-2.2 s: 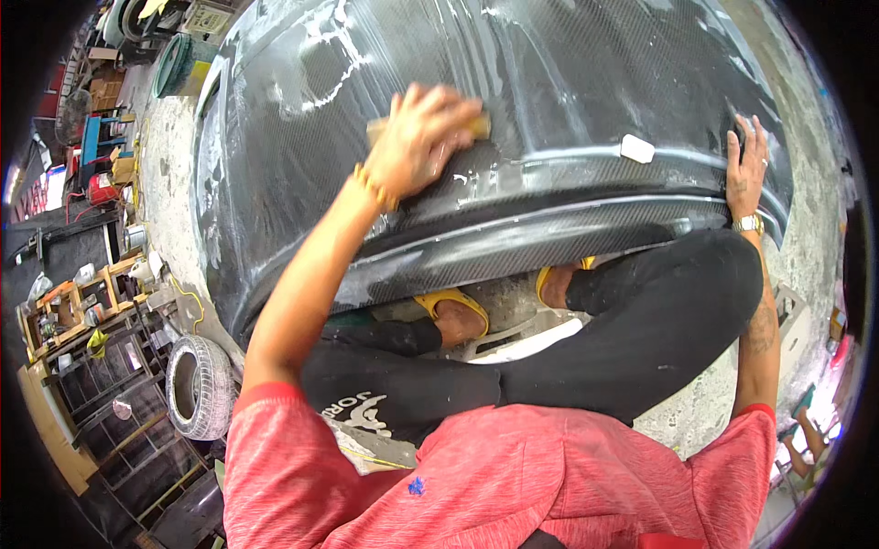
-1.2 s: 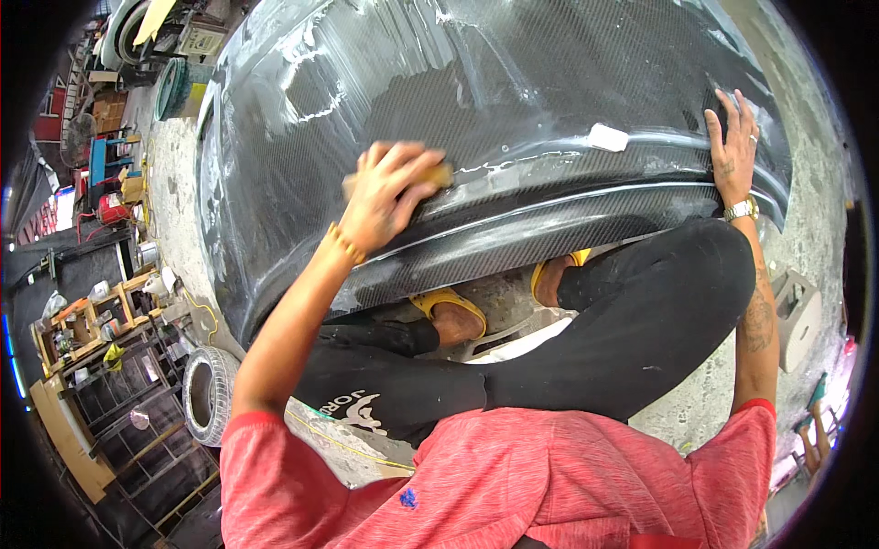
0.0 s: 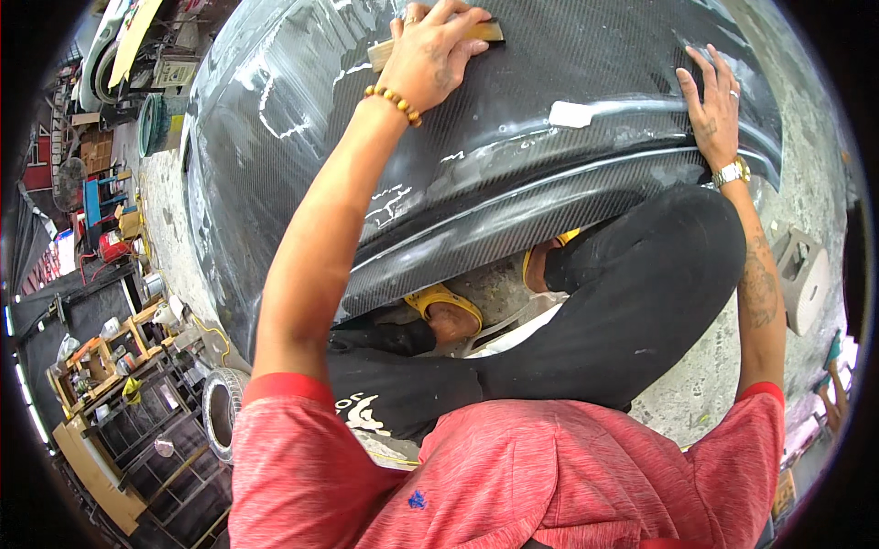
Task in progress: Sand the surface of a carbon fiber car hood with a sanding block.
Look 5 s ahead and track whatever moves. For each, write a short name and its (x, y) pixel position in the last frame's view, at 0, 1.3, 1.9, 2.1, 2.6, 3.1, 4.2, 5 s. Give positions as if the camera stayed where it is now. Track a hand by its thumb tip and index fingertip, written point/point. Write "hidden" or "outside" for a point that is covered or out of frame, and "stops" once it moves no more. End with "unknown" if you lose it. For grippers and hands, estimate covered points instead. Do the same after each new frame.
tan sanding block: (435, 43) (421, 168) (425, 83) (392, 0) outside outside hidden (409, 137)
left hand: (480, 42)/(494, 20) (455, 175)/(465, 139) (460, 78)/(467, 50) outside outside outside outside (441, 137)/(464, 111)
right hand: (683, 74)/(692, 45) (695, 90)/(707, 59) (692, 88)/(704, 59) (680, 80)/(690, 53) (669, 84)/(681, 55) (678, 87)/(691, 56) (692, 84)/(700, 54) (709, 90)/(711, 59)

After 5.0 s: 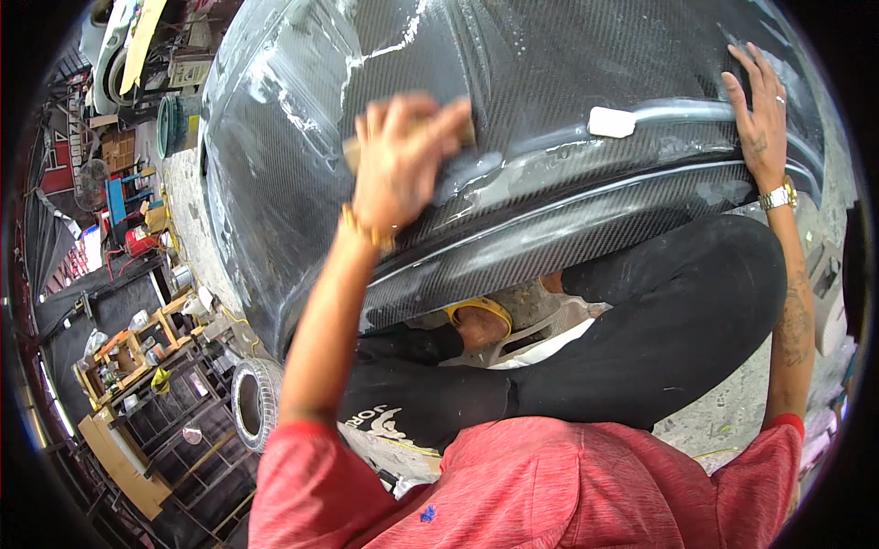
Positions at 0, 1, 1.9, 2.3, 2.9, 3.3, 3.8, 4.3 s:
tan sanding block: (409, 143) (394, 167) (381, 172) (376, 103) (385, 196) (377, 146) (380, 167) (373, 175)
left hand: (444, 140)/(466, 111) (431, 169)/(447, 135) (418, 175)/(429, 145) (410, 89)/(423, 56) (419, 197)/(438, 167) (411, 135)/(419, 105) (408, 155)/(416, 124) (403, 164)/(412, 135)

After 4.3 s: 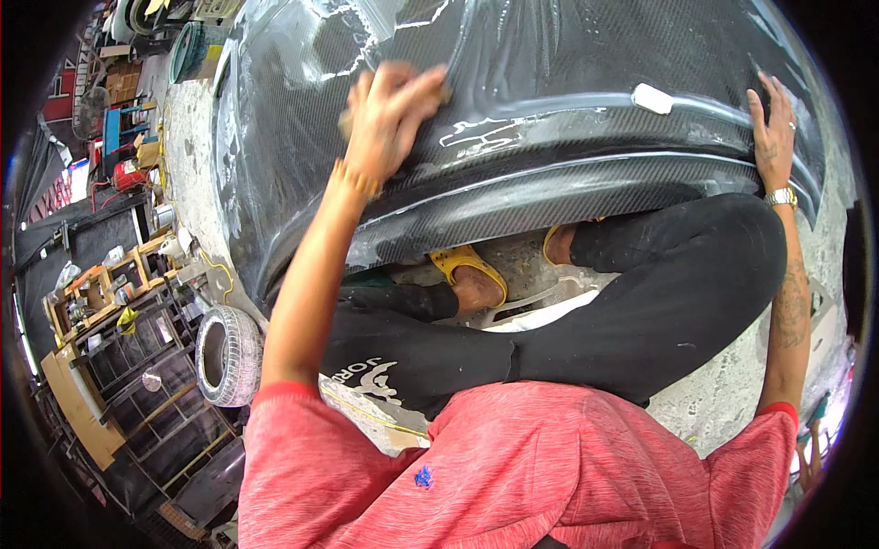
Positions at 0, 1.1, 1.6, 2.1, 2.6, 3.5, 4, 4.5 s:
tan sanding block: (394, 108) (299, 17) (294, 28) (289, 40) (285, 51) hidden hidden (286, 184)
left hand: (426, 104)/(444, 76) (321, 0)/outside outside (288, 15)/(282, 3) (302, 36)/(296, 19) (359, 299)/(356, 287) (341, 329)/(338, 321) (300, 181)/(288, 159)

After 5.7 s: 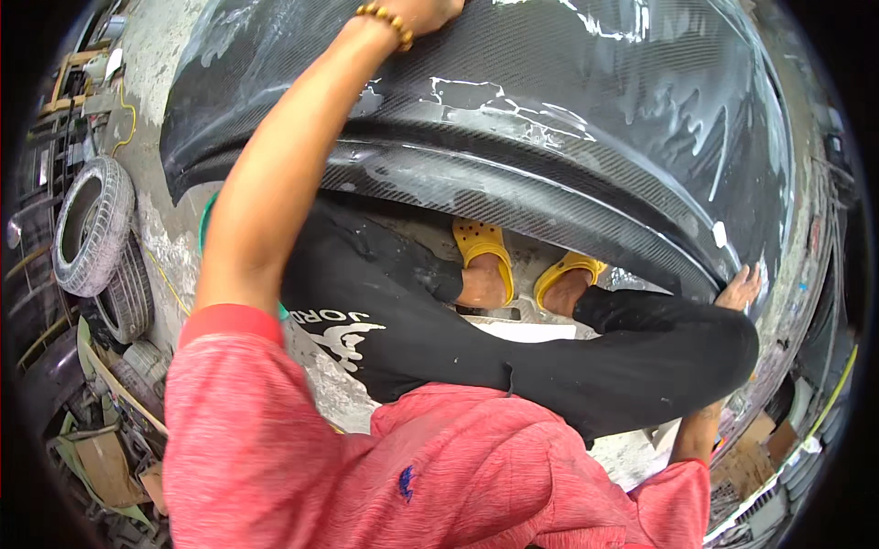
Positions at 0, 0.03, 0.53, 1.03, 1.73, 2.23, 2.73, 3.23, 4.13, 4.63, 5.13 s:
tan sanding block: hidden hidden outside (436, 25) (411, 5) (422, 4) (433, 4) (425, 49) (409, 59) (398, 67) (408, 24)
left hand: (470, 9)/outside outside outside (471, 35)/(502, 20) (449, 15)/outside outside (471, 15)/outside (453, 56)/(487, 37) (442, 62)/(475, 40) (437, 60)/(471, 39) (444, 20)/outside

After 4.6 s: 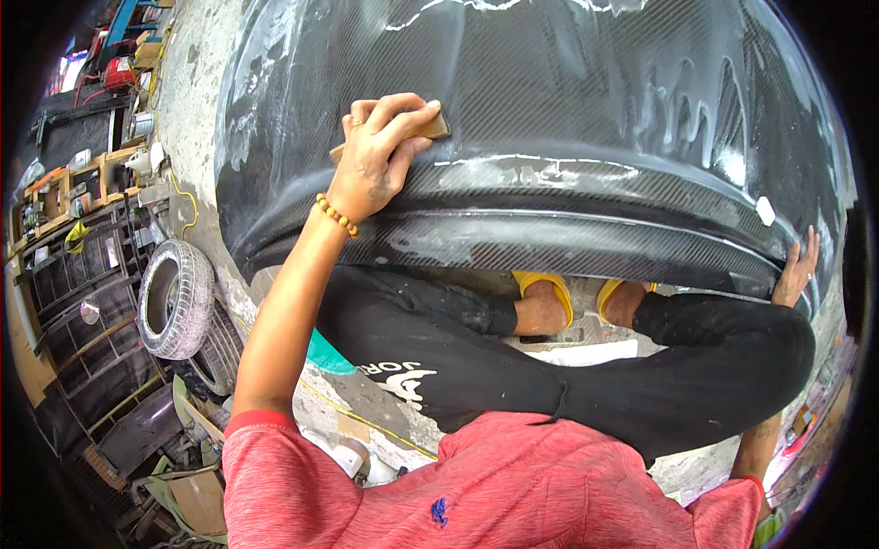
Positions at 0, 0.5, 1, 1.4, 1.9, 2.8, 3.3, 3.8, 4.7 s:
tan sanding block: (390, 140) (386, 95) (386, 112) (386, 96) (390, 70) (392, 137) (390, 129) (394, 114) (396, 138)
left hand: (424, 120)/(444, 90) (416, 78)/(418, 51) (424, 96)/(433, 68) (418, 84)/(421, 53) (436, 63)/(434, 40) (429, 136)/(440, 107) (417, 134)/(444, 107) (423, 118)/(452, 90) (416, 149)/(435, 118)

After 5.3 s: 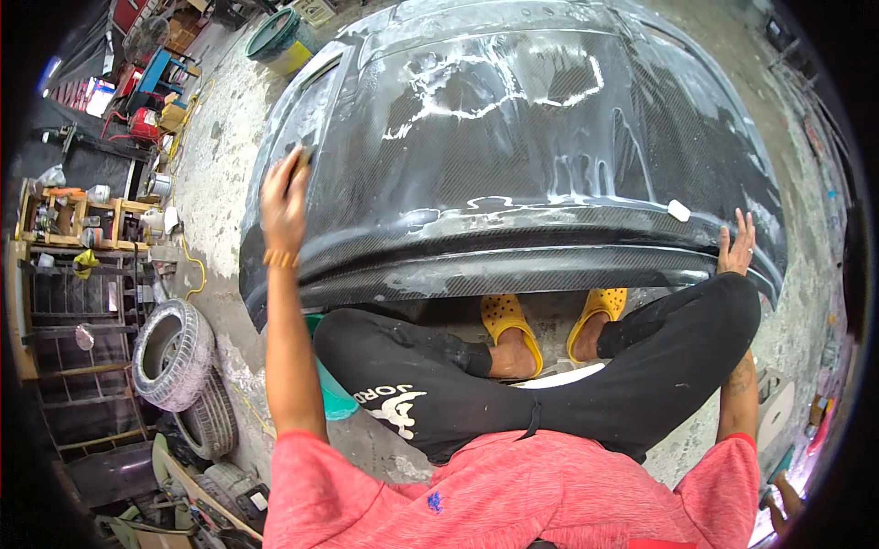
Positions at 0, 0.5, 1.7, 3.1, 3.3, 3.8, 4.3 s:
tan sanding block: (290, 167) hidden (399, 142) (530, 193) (520, 191) (355, 171) (300, 363)
left hand: (303, 174)/(300, 153) (326, 320)/(327, 315) (401, 156)/(410, 135) (552, 196)/(549, 179) (531, 201)/(531, 186) (361, 183)/(359, 163) (307, 341)/(306, 335)
right hand: (725, 227)/(740, 209) (778, 187)/(774, 170) (565, 172)/(580, 161) (472, 123)/(462, 103) (548, 162)/(537, 143) (573, 228)/(592, 188) (555, 221)/(587, 179)

